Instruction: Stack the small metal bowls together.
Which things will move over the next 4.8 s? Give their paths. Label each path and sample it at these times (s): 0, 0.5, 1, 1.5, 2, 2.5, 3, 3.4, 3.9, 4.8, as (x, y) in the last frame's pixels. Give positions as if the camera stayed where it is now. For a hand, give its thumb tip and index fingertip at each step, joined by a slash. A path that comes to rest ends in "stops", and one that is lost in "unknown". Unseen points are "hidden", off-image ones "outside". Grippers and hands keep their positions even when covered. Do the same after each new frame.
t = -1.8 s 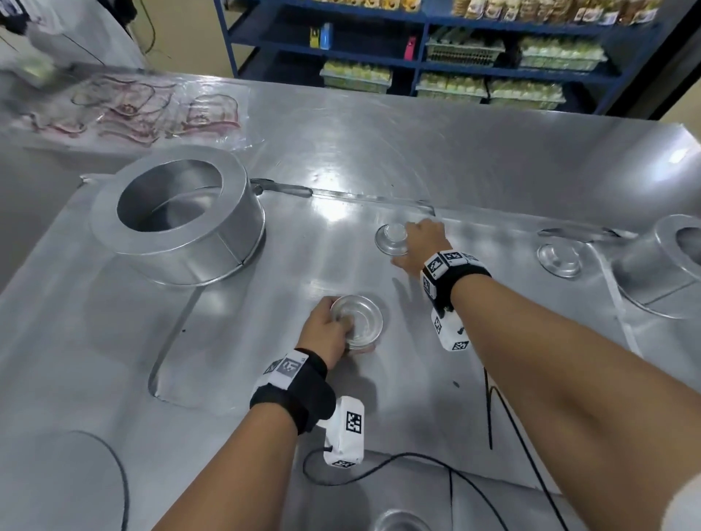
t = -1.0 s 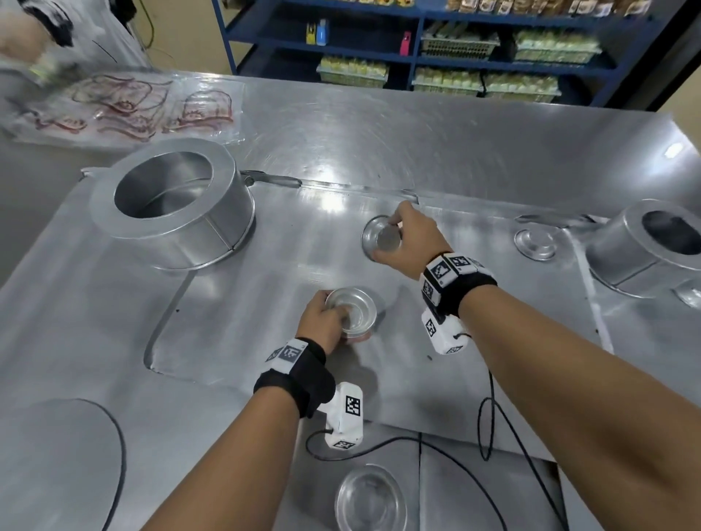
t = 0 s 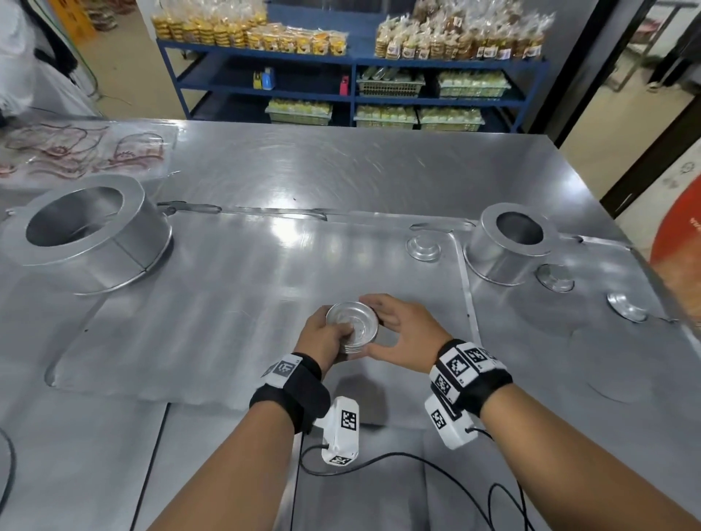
stack of small metal bowls: (353, 332) (375, 310) (376, 300) (382, 308) (405, 347) (434, 383) (474, 436) (536, 409) (589, 351) (605, 371)
small metal bowl: (353, 323) (375, 306) (376, 296) (382, 304) hidden hidden hidden hidden hidden hidden
small metal bowl: (425, 247) (425, 247) (419, 244) (417, 248) (424, 307) (434, 374) (469, 422) (527, 399) (578, 347) (593, 367)
left hand: (349, 332)/(352, 314) (373, 314)/(374, 299) (374, 302)/(374, 288) (383, 307)/(380, 295) (403, 306)/(406, 321) (433, 384)/(434, 367) (470, 432)/(472, 414) (532, 408)/(529, 392) (584, 351)/(586, 338) (602, 372)/(601, 360)
right hand: (361, 351)/(360, 302) (415, 280)/(415, 259) (416, 249)/(426, 246) (409, 260)/(425, 231) (417, 333)/(441, 293) (447, 419)/(463, 362) (492, 504)/(496, 422) (588, 444)/(580, 406) (645, 317)/(651, 305) (638, 334)/(656, 306)

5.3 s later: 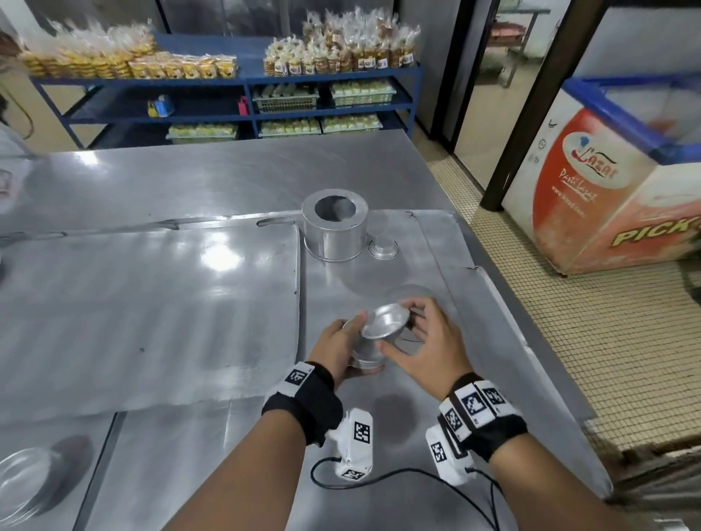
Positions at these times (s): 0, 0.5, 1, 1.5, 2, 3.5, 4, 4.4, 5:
stack of small metal bowls: (367, 350) (353, 349) (348, 321) (345, 293) (340, 294) (171, 486) outside outside outside
small metal bowl: (386, 321) (355, 342) (347, 326) (341, 308) (338, 311) hidden hidden hidden hidden
small metal bowl: (383, 249) (383, 249) (383, 249) (381, 249) (380, 244) (237, 410) (161, 448) (38, 498) outside
left hand: (368, 314)/(370, 327) (354, 345)/(354, 332) (341, 323)/(348, 315) (340, 301)/(342, 301) (337, 302)/(337, 300) (220, 420)/(232, 409) (140, 467)/(150, 441) (14, 516)/(23, 494) outside
right hand: (376, 348)/(400, 307) (357, 372)/(367, 327) (362, 347)/(355, 305) (388, 264)/(389, 249) (375, 248)/(392, 236) (216, 464)/(229, 406) (142, 509)/(155, 431) (53, 465)/(75, 457) (39, 483)/(30, 489)

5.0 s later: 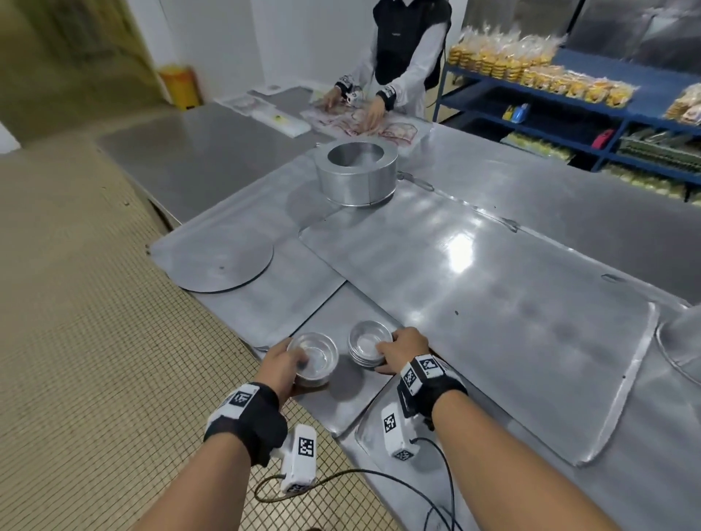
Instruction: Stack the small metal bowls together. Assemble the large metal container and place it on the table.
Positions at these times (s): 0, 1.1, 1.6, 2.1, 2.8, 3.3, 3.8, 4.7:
stack of small metal bowls: (312, 359) (424, 258) (489, 231) (536, 215) (550, 219) stops
small metal bowl: (312, 355) (423, 241) (491, 216) (540, 205) (553, 211) hidden hidden hidden
stack of small metal bowls: (369, 343) (466, 279) (533, 257) (578, 234) stops
large metal ring pan: (357, 171) (357, 171) (357, 171) (357, 171) (357, 171) (357, 171) (364, 183) (375, 168)
left hand: (305, 365)/(316, 348) (420, 256)/(423, 254) (487, 229)/(488, 221) (533, 213)/(530, 209) (550, 214)/(538, 216) (478, 187)/(473, 184) (353, 160)/(344, 149) (346, 155)/(327, 159)
right hand: (381, 353)/(381, 354) (469, 286)/(471, 282) (535, 258)/(542, 259) (580, 235)/(582, 237) (576, 228)/(590, 237) (522, 203)/(530, 206) (399, 161)/(406, 159) (397, 157)/(420, 151)

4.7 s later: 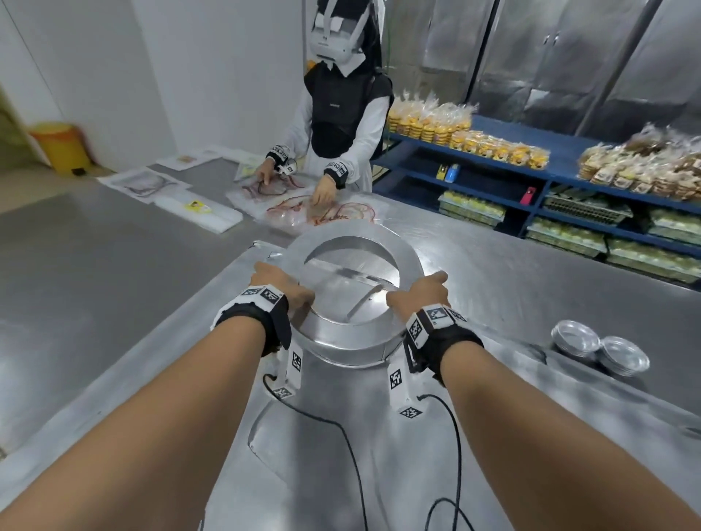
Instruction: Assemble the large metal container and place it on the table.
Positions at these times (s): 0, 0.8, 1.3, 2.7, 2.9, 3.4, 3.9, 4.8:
large metal ring pan: (350, 291) (606, 495) outside outside outside stops
left hand: (318, 300)/(283, 296) outside outside outside outside outside/(51, 503) outside outside/(219, 496)
right hand: (395, 295)/(428, 284) outside outside outside outside outside outside outside

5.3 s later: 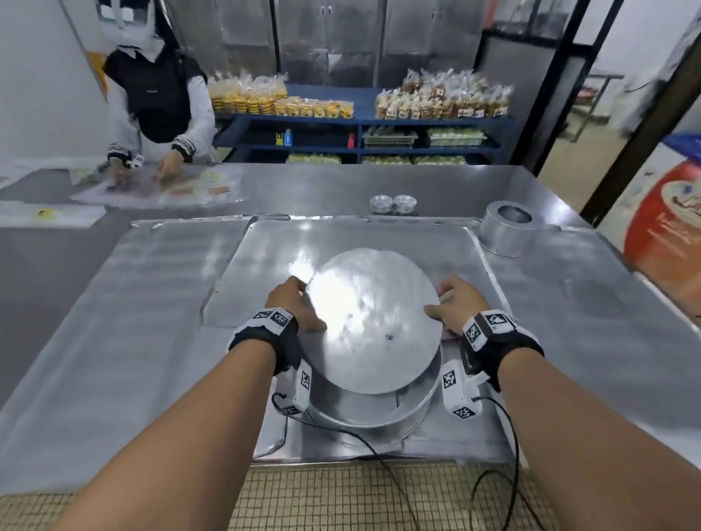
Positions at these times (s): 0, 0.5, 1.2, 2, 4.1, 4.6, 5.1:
large metal ring pan: (370, 394) (370, 394) (370, 394) (362, 370) (457, 168) (451, 186) (452, 183)
large flat metal disc: (371, 320) (372, 344) (366, 354) (362, 375) (454, 165) (450, 180) (455, 176)
left hand: (326, 323)/(304, 291) (334, 314)/(323, 290) (325, 333)/(318, 303) (297, 347)/(289, 346) (430, 178)/(428, 177) (428, 194)/(426, 195) (444, 187)/(438, 190)
right hand: (425, 310)/(437, 298) (424, 341)/(435, 328) (421, 344)/(429, 333) (426, 342)/(417, 319) (460, 196)/(470, 200) (461, 202)/(474, 208) (477, 185)/(482, 182)

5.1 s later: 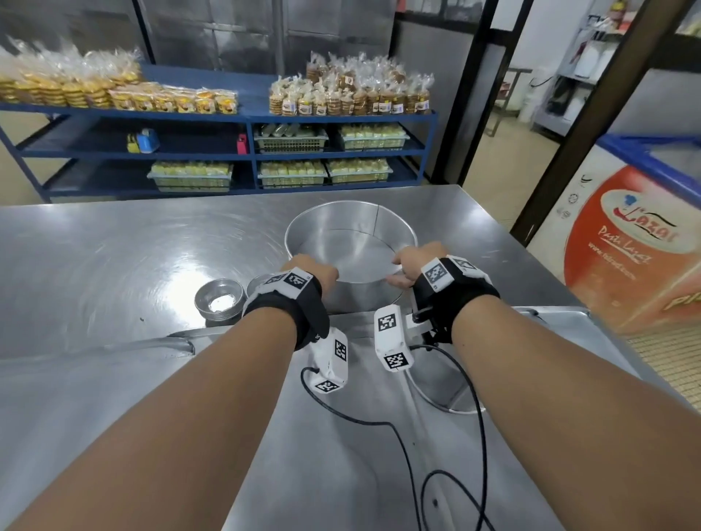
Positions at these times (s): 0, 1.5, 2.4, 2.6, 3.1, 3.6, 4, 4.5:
large flat metal disc: (348, 255) (572, 379) hidden hidden hidden hidden hidden hidden
small metal ring pan: (441, 381) (668, 423) outside outside outside outside stops
left hand: (332, 269)/(320, 278) outside/(558, 400) unknown
right hand: (396, 262)/(404, 256) outside unknown

